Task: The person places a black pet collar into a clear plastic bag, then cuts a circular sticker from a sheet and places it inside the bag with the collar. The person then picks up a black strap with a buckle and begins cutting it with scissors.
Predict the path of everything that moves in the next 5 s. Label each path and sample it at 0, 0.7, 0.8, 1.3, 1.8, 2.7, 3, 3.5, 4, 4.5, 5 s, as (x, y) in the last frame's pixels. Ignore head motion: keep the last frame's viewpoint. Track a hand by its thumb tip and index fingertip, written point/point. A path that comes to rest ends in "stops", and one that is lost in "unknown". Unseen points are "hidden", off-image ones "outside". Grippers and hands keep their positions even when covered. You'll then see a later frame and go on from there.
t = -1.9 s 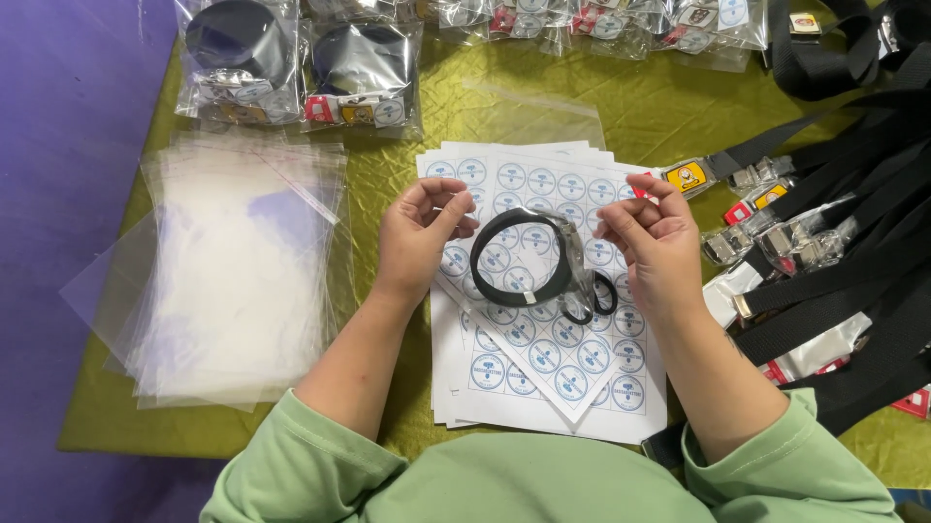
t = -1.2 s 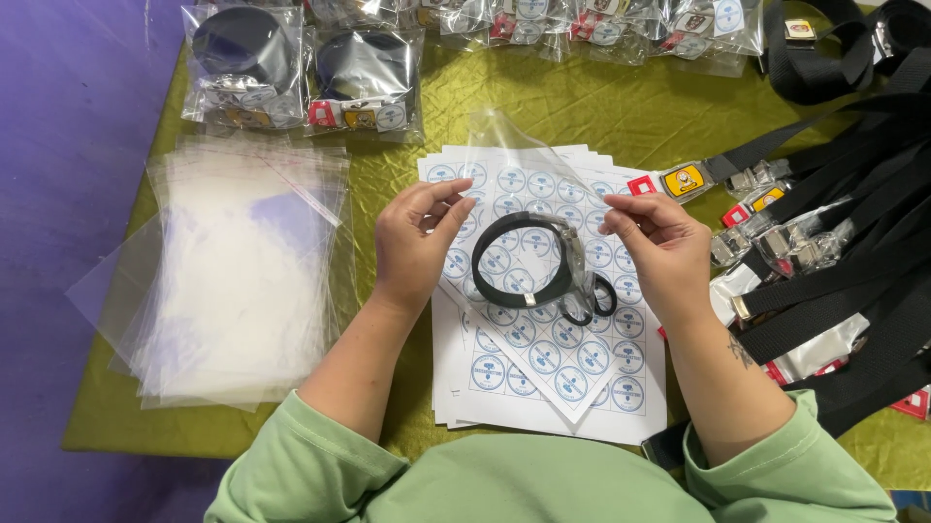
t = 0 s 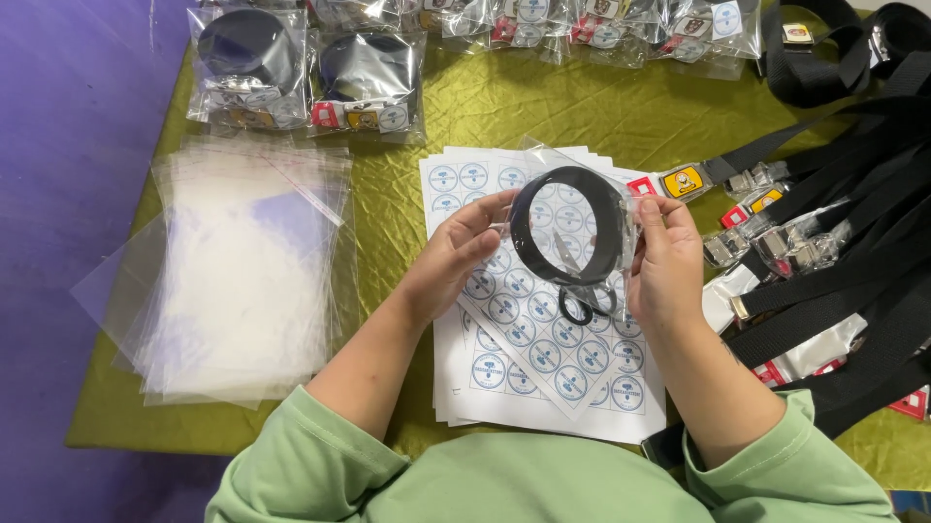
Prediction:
coiled black collar in clear plastic bag: (573, 227) (547, 207) (538, 200) (550, 199) (546, 207) (554, 171) (470, 57) (351, 48) (359, 58) stops
left hand: (497, 231)/(527, 193) (519, 226)/(513, 193) (499, 212)/(501, 187) (501, 205)/(521, 207) (508, 223)/(503, 201) (467, 191)/(487, 191) (474, 203)/(496, 203) (413, 192)/(420, 181) (482, 222)/(483, 208) (553, 293)/(526, 231) (593, 378)/(587, 279)
right hand: (653, 203)/(649, 204) (639, 211)/(635, 213) (639, 208)/(629, 217) (600, 222)/(580, 221) (579, 227)/(566, 218) (587, 191)/(581, 187) (509, 57)/(510, 63) (379, 44)/(385, 58) (384, 52)/(408, 51) (390, 42)/(406, 46) (410, 51)/(425, 54)

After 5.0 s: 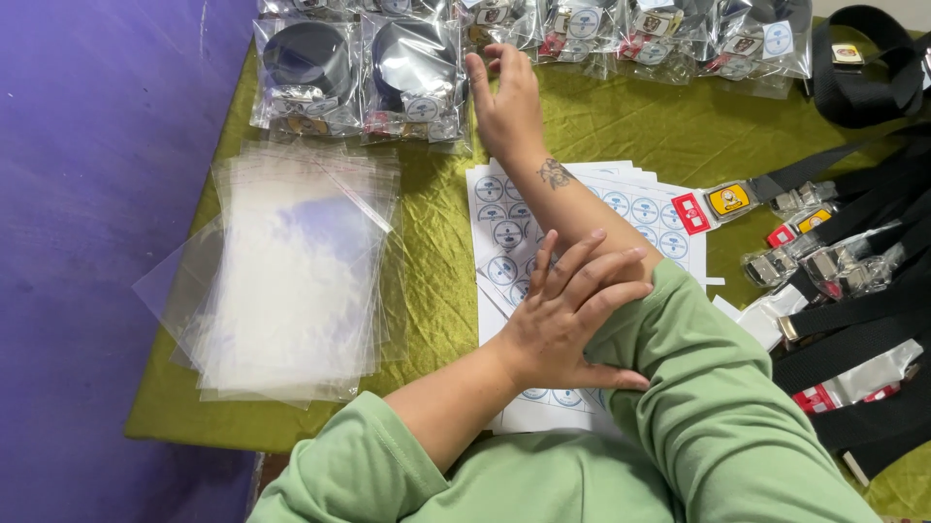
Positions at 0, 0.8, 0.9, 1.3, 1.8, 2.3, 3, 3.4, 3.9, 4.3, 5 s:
left hand: (649, 388)/(646, 289) (581, 282)/(556, 238) (580, 282)/(556, 236) (576, 273)/(550, 230) (568, 259)/(562, 220) (574, 265)/(571, 235) (587, 272)/(586, 240) (587, 272)/(588, 241) (584, 273)/(586, 241) (583, 273)/(585, 242) (587, 278)/(594, 247)
right hand: (467, 60)/(477, 64) (658, 259)/(633, 234) (670, 259)/(658, 223) (682, 263)/(669, 233) (805, 210)/(783, 193) (726, 241)/(705, 194) (729, 234)/(713, 199) (740, 212)/(724, 185) (723, 225)/(711, 185) (720, 230)/(713, 191) (709, 213)/(721, 169)

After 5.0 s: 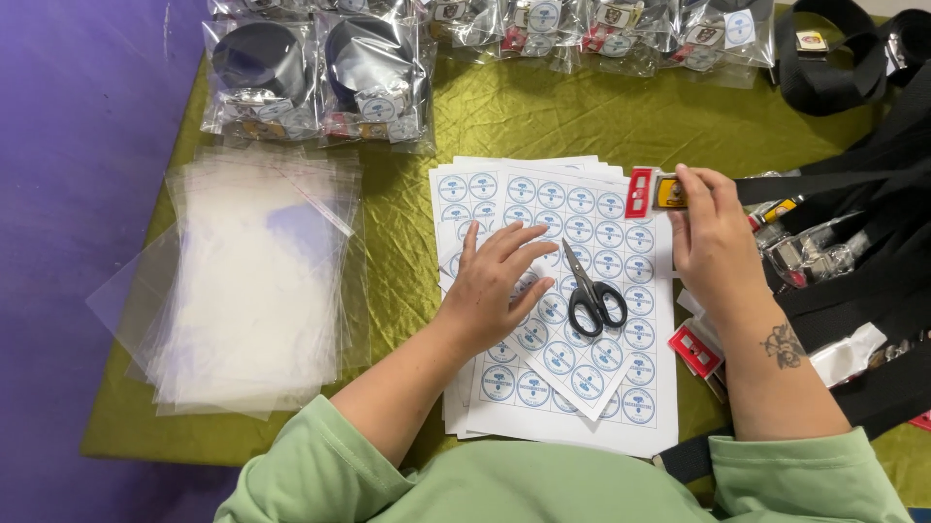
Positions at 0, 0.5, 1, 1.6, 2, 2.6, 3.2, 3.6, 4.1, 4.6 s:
black strap with yellow buckle and red tag: (749, 190) (652, 245) (605, 242) (608, 236) (608, 237) stops
left hand: (550, 282)/(556, 250) (558, 268)/(555, 243) (510, 221)/(519, 223) (465, 213)/(526, 212) (460, 212)/(522, 212) (473, 220)/(522, 220) (528, 245)/(526, 221) (505, 237)/(516, 229) (489, 232)/(515, 229) (499, 234)/(511, 216)
right hand: (672, 213)/(683, 168) (573, 281)/(567, 239) (595, 256)/(594, 217) (606, 245)/(612, 212) (606, 247)/(612, 213) (608, 245)/(613, 213) (603, 246)/(607, 228) (607, 245)/(612, 240) (608, 238)/(614, 235) (605, 241)/(610, 231)

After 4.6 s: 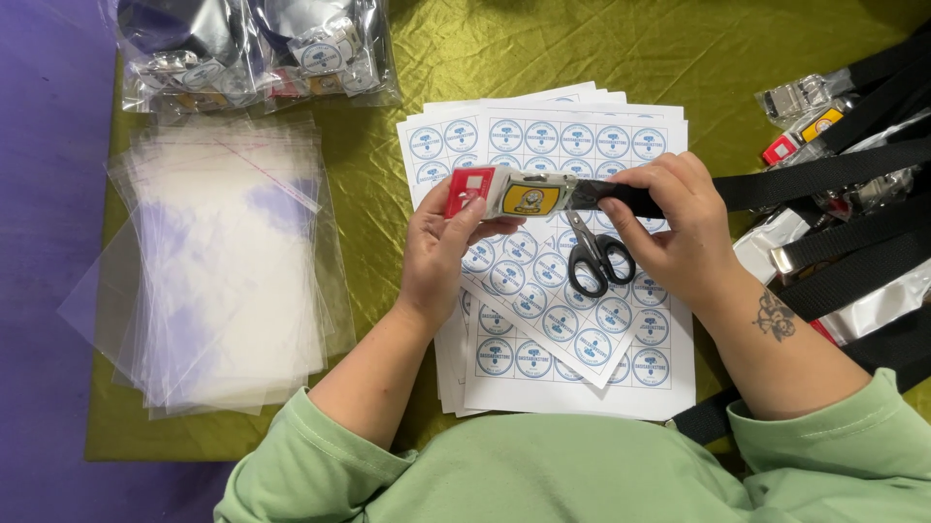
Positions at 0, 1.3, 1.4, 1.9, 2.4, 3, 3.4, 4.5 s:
black strap with yellow buckle and red tag: (611, 196) (600, 189) (591, 178) (594, 200) (561, 221) (528, 163) (512, 157) (524, 264)
left hand: (476, 200)/(492, 176) (482, 191)/(474, 145) (466, 186)/(454, 138) (382, 173)/(436, 132) (502, 214)/(498, 185) (454, 178)/(464, 181) (435, 173)/(447, 173) (502, 226)/(505, 235)
right hand: (604, 193)/(609, 181) (626, 194)/(589, 188) (629, 188)/(600, 179) (616, 205)/(605, 193) (596, 233)/(590, 205) (631, 249)/(617, 240) (612, 276)/(638, 256) (559, 289)/(575, 264)

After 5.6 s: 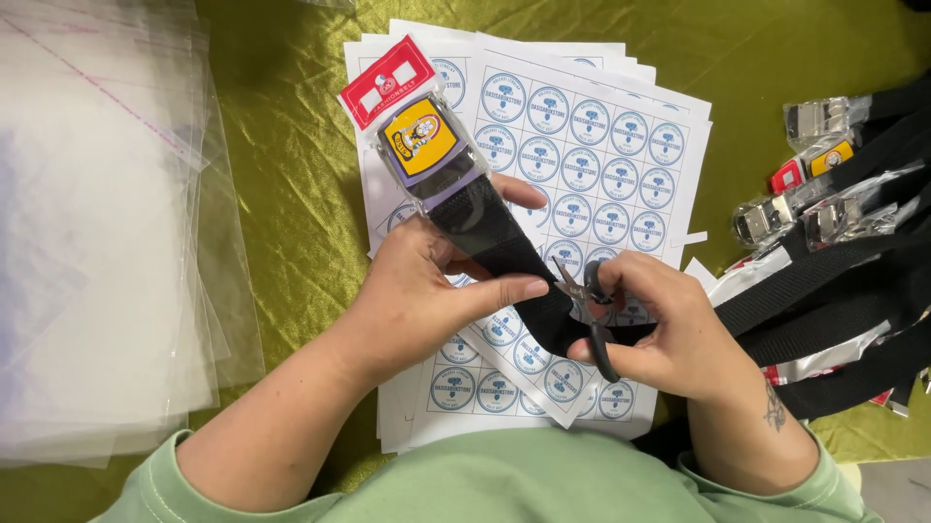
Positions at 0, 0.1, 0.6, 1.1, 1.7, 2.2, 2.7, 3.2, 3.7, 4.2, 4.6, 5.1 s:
black strap with yellow buckle and red tag: (516, 261) (519, 263) (520, 268) (519, 266) (519, 268) (524, 279) (526, 281) (525, 279) (523, 261) (522, 263) (522, 295) (537, 270)
black-handled scissors: (588, 307) (585, 308) (587, 310) (595, 299) (581, 305) (583, 310) (581, 311) (582, 313) (633, 286) (666, 269) (639, 282) (657, 277)
left hand: (544, 289)/(539, 212) (547, 292)/(543, 215) (546, 292)/(540, 210) (549, 287)/(540, 203) (550, 297)/(549, 213) (558, 311)/(567, 219) (557, 313)/(572, 222) (557, 311)/(572, 223) (539, 269)/(535, 185) (441, 184)/(478, 144) (451, 186)/(493, 153) (548, 287)/(541, 188)
right hand: (568, 352)/(609, 310) (567, 352)/(607, 309) (569, 342)/(605, 313) (569, 339)/(616, 300) (558, 336)/(604, 311) (556, 347)/(606, 308) (555, 344)/(604, 316) (557, 342)/(606, 317) (586, 303)/(606, 293) (614, 272)/(625, 258) (589, 293)/(616, 278) (597, 293)/(612, 278)

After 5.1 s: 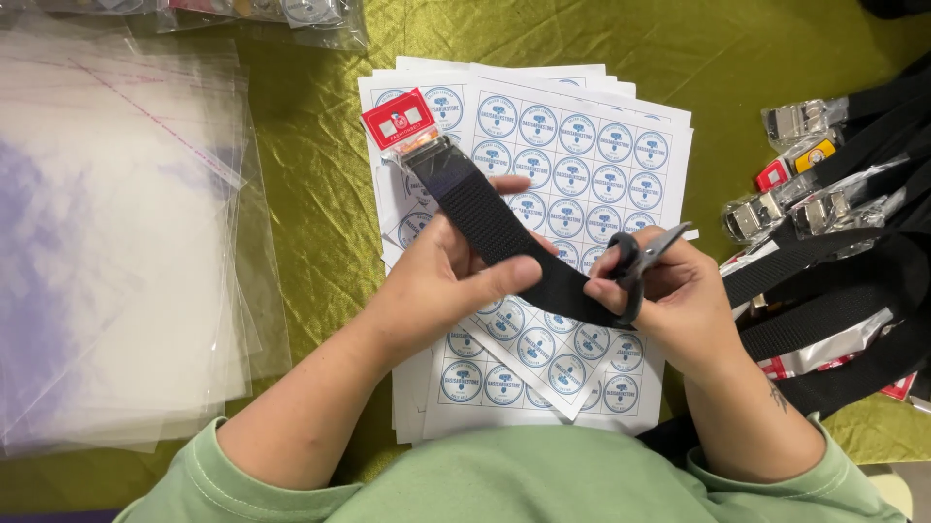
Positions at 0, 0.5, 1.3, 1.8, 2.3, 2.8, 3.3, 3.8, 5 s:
black strap with yellow buckle and red tag: (531, 264) (536, 243) (532, 243) (522, 240) stops
black-handled scissors: (639, 264) (674, 266) (660, 259) (598, 276) (606, 273) (597, 278) (595, 282) (594, 283) (608, 278)
left hand: (534, 270)/(528, 190) (498, 226)/(524, 238) (540, 257)/(537, 246) (521, 248)/(526, 243) (526, 262)/(528, 258) (521, 260)/(530, 261) (523, 261)/(529, 257) (523, 261)/(530, 257) (530, 267)/(535, 257)
right hand: (591, 287)/(603, 272) (602, 288)/(629, 268) (602, 282)/(621, 263) (575, 306)/(614, 255) (602, 295)/(644, 253) (585, 302)/(633, 269) (605, 303)/(628, 277) (605, 302)/(630, 282) (598, 292)/(639, 292)

